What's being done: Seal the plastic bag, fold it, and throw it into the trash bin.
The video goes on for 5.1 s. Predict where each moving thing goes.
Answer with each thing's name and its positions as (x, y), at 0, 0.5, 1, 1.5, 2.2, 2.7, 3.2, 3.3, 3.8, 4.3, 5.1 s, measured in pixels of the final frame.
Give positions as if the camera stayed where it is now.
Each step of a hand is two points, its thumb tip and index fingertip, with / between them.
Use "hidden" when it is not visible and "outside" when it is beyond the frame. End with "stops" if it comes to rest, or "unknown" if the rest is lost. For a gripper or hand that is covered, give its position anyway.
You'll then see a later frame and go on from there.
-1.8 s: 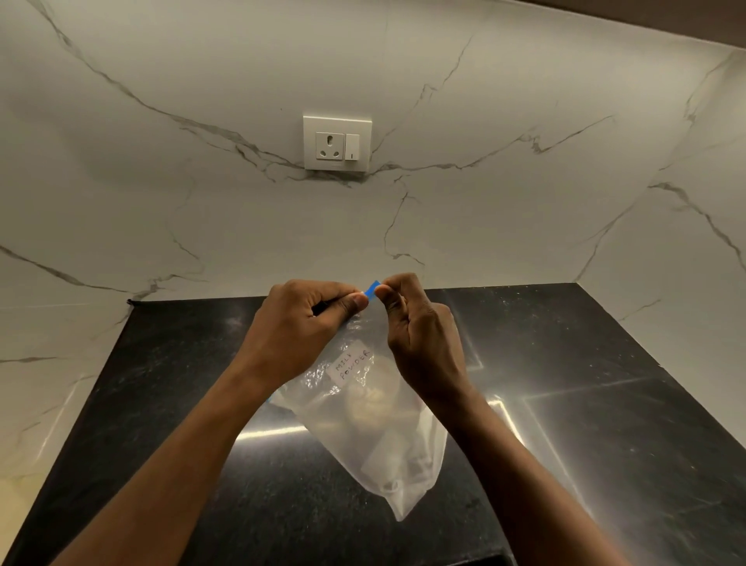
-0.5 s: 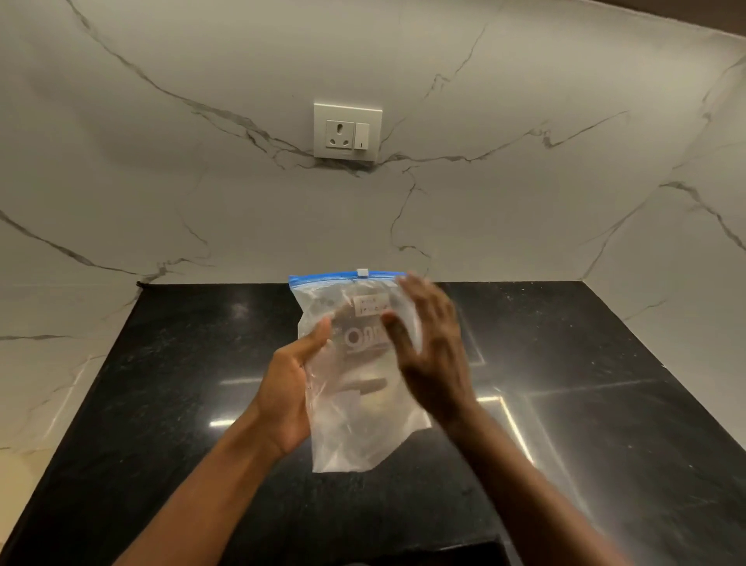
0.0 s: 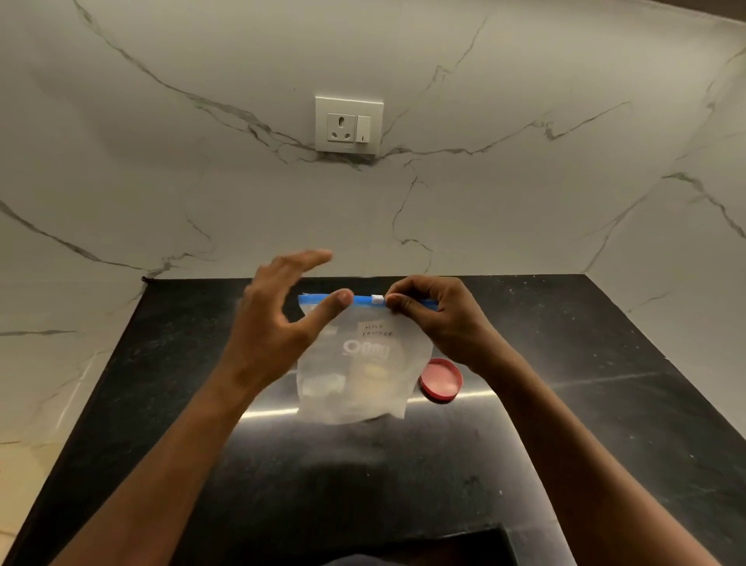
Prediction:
clear plastic bag with blue zipper: (361, 356) (383, 358) (373, 356) (386, 333) (389, 337) (373, 360) (361, 361) (359, 363) (351, 380) (267, 451) outside
left hand: (347, 298)/(329, 252) (341, 287)/(349, 282) (351, 314)/(356, 307) (338, 339)/(353, 312) (365, 343)/(362, 334) (389, 375)/(387, 358) (358, 340)/(374, 337) (351, 344)/(367, 339) (334, 359)/(337, 362) (203, 486)/(216, 468) outside
right hand: (391, 299)/(385, 300) (410, 284)/(406, 291) (433, 282)/(447, 262) (428, 330)/(416, 317) (410, 352)/(388, 332) (366, 373)/(391, 316) (366, 379)/(370, 320) (362, 381)/(367, 321) (377, 384)/(362, 366) (278, 460)/(277, 445) outside

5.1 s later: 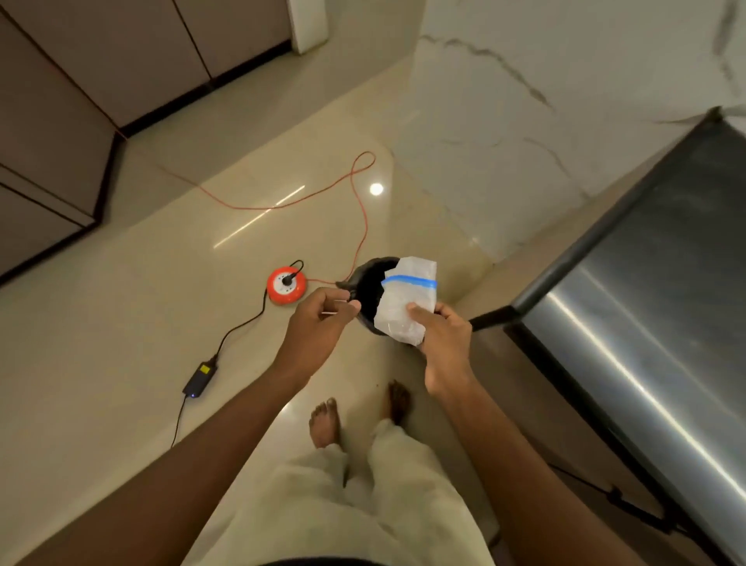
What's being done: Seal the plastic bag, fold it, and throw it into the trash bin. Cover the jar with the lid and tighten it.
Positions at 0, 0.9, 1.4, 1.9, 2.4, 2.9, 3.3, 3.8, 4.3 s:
clear plastic bag with blue zipper: (407, 299) (385, 306) (385, 306) hidden hidden hidden hidden hidden hidden
left hand: (356, 304)/(353, 299) (359, 303)/(359, 295) (395, 337)/(399, 315) (722, 469)/(741, 444) outside outside outside outside outside
right hand: (409, 309)/(413, 306) (397, 317)/(396, 316) (443, 327)/(437, 324) outside outside outside outside outside outside

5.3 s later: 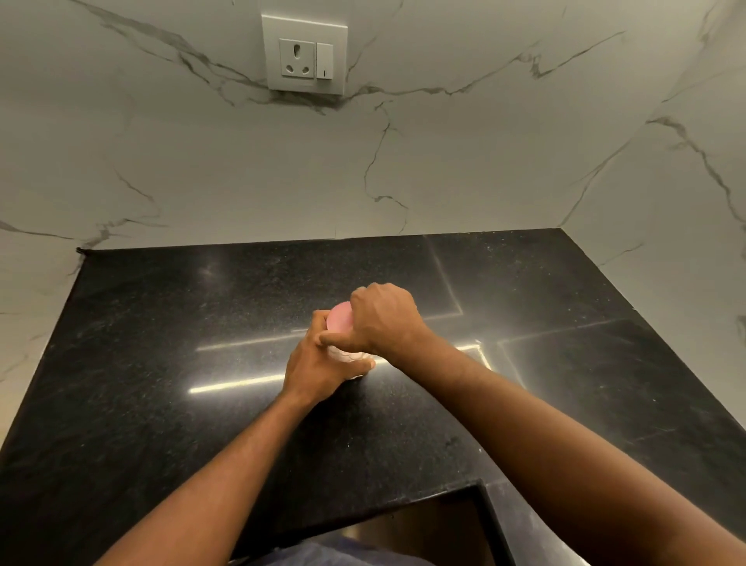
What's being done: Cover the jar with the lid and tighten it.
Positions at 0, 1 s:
right hand: (317, 335)/(367, 321) (350, 360)/(319, 312)

